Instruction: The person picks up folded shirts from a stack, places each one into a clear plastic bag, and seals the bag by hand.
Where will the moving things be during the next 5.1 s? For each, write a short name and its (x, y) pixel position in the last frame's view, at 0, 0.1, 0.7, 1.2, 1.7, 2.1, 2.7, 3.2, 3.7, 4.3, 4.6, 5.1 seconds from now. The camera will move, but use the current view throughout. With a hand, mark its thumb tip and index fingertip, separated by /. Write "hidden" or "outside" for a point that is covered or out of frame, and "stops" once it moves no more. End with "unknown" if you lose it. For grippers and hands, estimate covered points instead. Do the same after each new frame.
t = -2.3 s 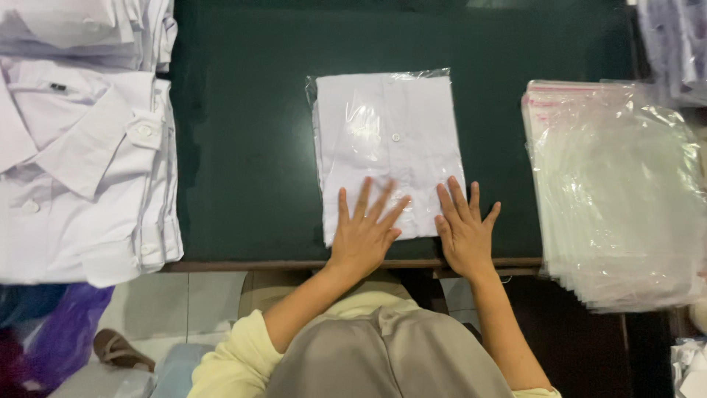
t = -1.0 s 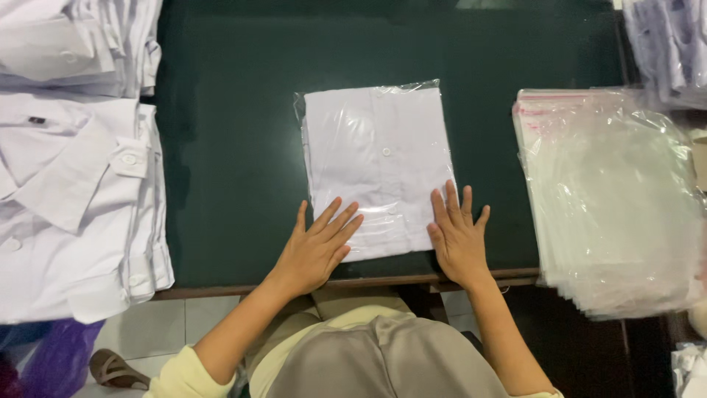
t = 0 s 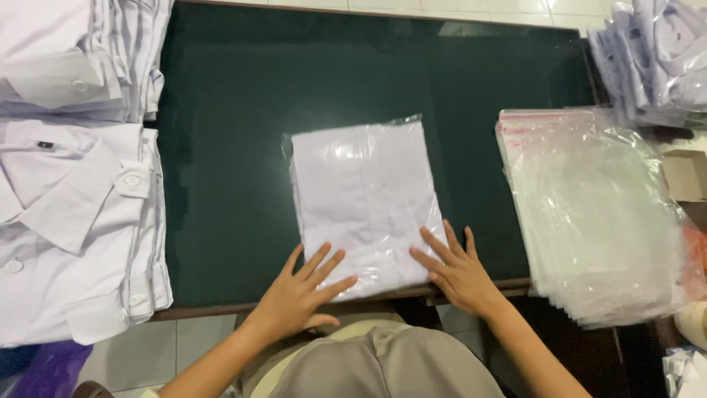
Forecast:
folded white shirt in clear plastic bag: (365, 210) (363, 225) (363, 241) (380, 271) (362, 232) (360, 236) (356, 231) (356, 233) (360, 247) (358, 252) (359, 245) (358, 242)
left hand: (340, 332)/(358, 284) (311, 300)/(352, 299) (315, 320)/(334, 312) (306, 342)/(307, 301) (316, 163)/(291, 187) (336, 163)/(308, 126) (352, 177)/(339, 149) (300, 179)/(289, 162) (316, 187)/(305, 182) (319, 180)/(309, 200) (318, 159)/(304, 131) (331, 154)/(324, 138)
right hand: (431, 282)/(413, 255) (428, 291)/(411, 272) (439, 320)/(418, 310) (501, 321)/(475, 299) (422, 164)/(422, 176) (423, 157)/(444, 151) (400, 169)/(411, 142) (408, 178)/(426, 159) (435, 207)/(442, 202) (418, 211)/(427, 194) (436, 193)/(457, 166) (437, 173)/(434, 163)

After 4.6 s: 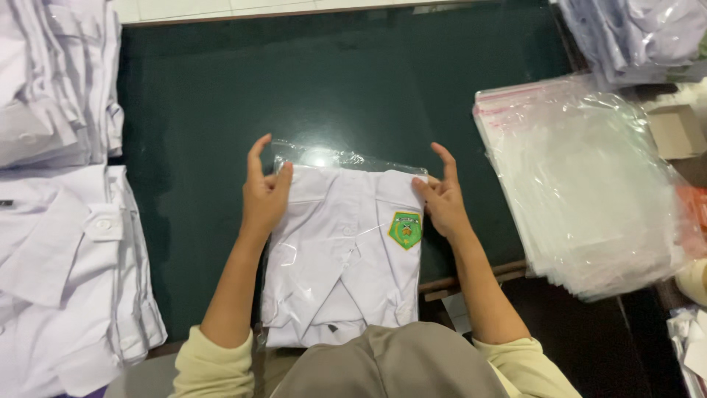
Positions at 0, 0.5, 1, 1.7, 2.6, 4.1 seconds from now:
folded white shirt in clear plastic bag: (345, 254) (343, 250) (343, 251) (341, 250) (339, 239) (342, 256)
left hand: (288, 175)/(269, 147) (302, 166)/(294, 149) (278, 159)/(280, 147) (281, 168)/(284, 173) (295, 157)/(276, 168) (302, 185)/(287, 180)
right hand: (416, 189)/(435, 157) (415, 168)/(411, 157) (415, 170)/(424, 153) (431, 195)/(421, 200) (413, 171)/(434, 160) (398, 196)/(422, 188)

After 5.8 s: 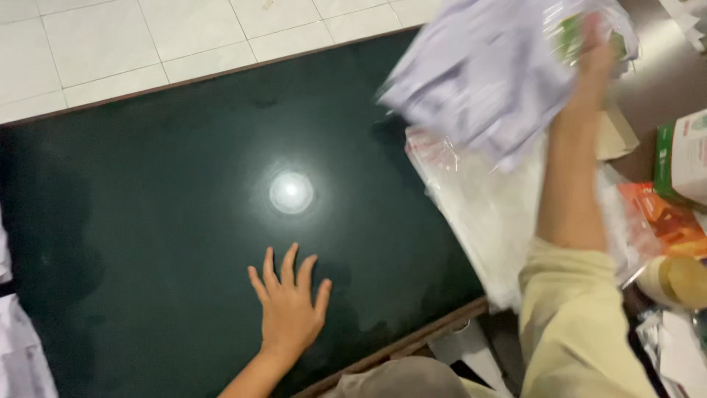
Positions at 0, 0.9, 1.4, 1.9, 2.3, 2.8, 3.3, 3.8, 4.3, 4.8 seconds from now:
folded white shirt in clear plastic bag: (503, 72) (537, 8) (537, 8) hidden hidden hidden hidden hidden hidden hidden
folded white shirt with green badge: (17, 354) (17, 354) (17, 354) (17, 354) (17, 354) outside (144, 328) (321, 252) (319, 249) (314, 242)
left hand: (325, 286)/(312, 263) (343, 273)/(322, 246) (345, 280)/(324, 252) (336, 304)/(327, 278) outside outside outside (292, 347)/(290, 340) (224, 309)/(215, 326) (212, 315)/(212, 314)

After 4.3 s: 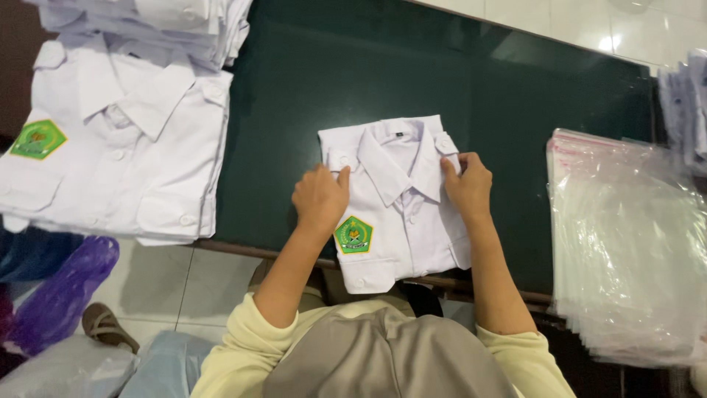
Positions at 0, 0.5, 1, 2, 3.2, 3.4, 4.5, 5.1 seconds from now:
left hand: (347, 176)/(327, 187) (334, 176)/(328, 179) (329, 180)/(323, 178) (393, 188)/(382, 152) (348, 151)/(325, 166) (339, 149)/(329, 165) (343, 159)/(325, 163) (342, 157)/(331, 137)
right hand: (447, 166)/(459, 166) (449, 154)/(450, 157) (444, 165)/(452, 168) (397, 192)/(438, 150) (348, 290)/(330, 251) (343, 291)/(330, 252) (444, 152)/(455, 158) (433, 169)/(465, 146)

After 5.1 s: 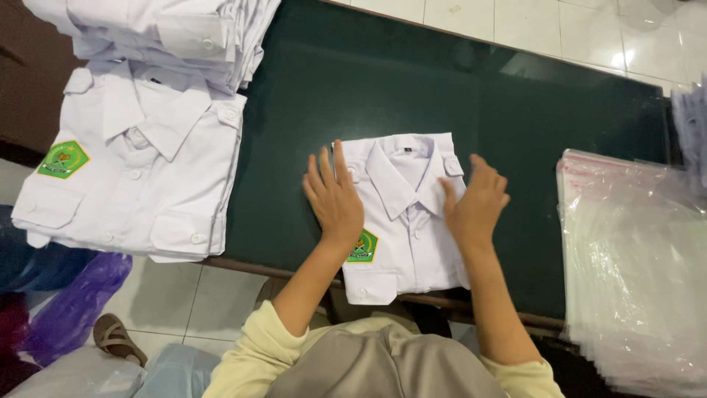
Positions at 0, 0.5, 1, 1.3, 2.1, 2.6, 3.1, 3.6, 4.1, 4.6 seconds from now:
folded white shirt with green badge: (403, 218) (413, 213) (414, 217) (414, 217) (440, 189) (433, 189) (433, 189) (433, 189) (433, 189) (428, 193)
clear plastic bag: (641, 268) (641, 268) (641, 268) (641, 268) (677, 231) (403, 193) (364, 188) (360, 192) (364, 185) (344, 189)
left hand: (351, 177)/(340, 159) (367, 187)/(350, 158) (356, 203)/(340, 171) (372, 261)/(368, 225) (419, 236)/(418, 205) (365, 220)/(357, 205) (329, 231)/(295, 208) (413, 283)/(422, 251) (394, 236)/(401, 233) (393, 285)/(404, 252)
right hand: (441, 190)/(473, 167) (388, 279)/(425, 217) (518, 265)/(516, 261) (628, 271)/(642, 277) (647, 234)/(639, 233) (368, 258)/(372, 235) (433, 272)/(420, 260) (446, 256)/(433, 252) (445, 225)/(451, 220) (464, 221)/(520, 212)

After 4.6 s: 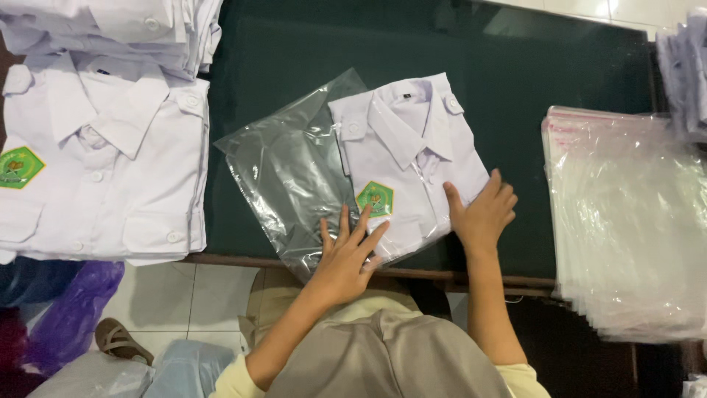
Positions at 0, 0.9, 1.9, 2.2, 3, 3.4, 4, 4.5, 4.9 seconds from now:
folded white shirt with green badge: (409, 166) (452, 207) (488, 236) (483, 236) (470, 237) (473, 237) (539, 240) (538, 238) (463, 258)
clear plastic bag: (320, 171) (312, 145) (312, 145) (312, 145) (312, 145) (312, 145) (331, 138) (347, 137) (356, 138)
left hand: (379, 264)/(388, 230) (398, 194)/(398, 172) (469, 217)/(429, 189) (477, 216)/(418, 179) (459, 222)/(437, 191) (456, 235)/(439, 192) (375, 219)/(371, 217) (382, 210)/(390, 190) (401, 199)/(406, 174)
right hand: (447, 191)/(503, 176) (480, 168)/(519, 162) (502, 219)/(526, 214) (499, 220)/(528, 210) (430, 259)/(497, 211) (458, 239)/(500, 207) (496, 255)/(498, 245) (505, 254)/(503, 248) (476, 268)/(470, 253)

